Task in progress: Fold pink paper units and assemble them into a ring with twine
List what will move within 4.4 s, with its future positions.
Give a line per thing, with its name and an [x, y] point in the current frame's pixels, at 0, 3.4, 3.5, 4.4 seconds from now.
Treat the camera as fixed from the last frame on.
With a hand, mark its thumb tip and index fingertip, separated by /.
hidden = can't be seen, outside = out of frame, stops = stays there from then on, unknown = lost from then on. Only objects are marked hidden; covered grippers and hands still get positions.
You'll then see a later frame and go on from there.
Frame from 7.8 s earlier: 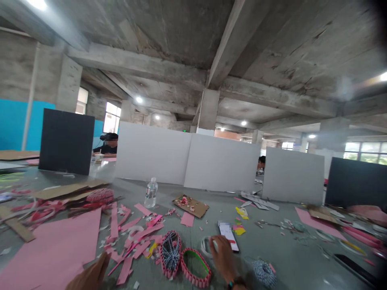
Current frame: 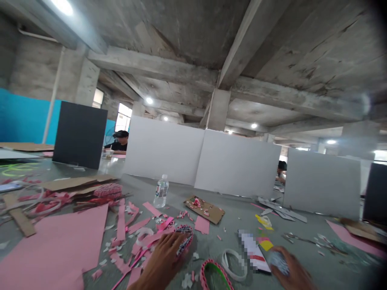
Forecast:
blue and white twine ball: [278, 262] [247, 239] [245, 239] [209, 259]
left hand: [184, 253]/[192, 238] [140, 202]/[136, 202] [144, 208]/[144, 210] [157, 238]/[159, 240]
right hand: [262, 260]/[259, 248] [244, 227]/[244, 225] [238, 230]/[240, 228] [194, 263]/[192, 250]

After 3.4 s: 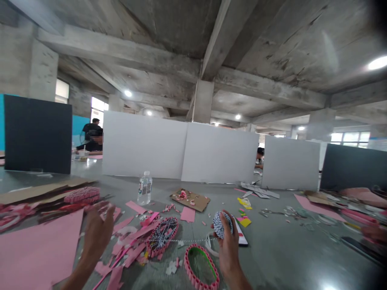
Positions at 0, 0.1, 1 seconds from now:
blue and white twine ball: [223, 224] [220, 224] [184, 249]
left hand: [114, 204]/[111, 205] [121, 210]/[122, 212] [138, 238]/[140, 240]
right hand: [221, 213]/[223, 211] [215, 217]/[218, 214] [174, 255]/[171, 243]

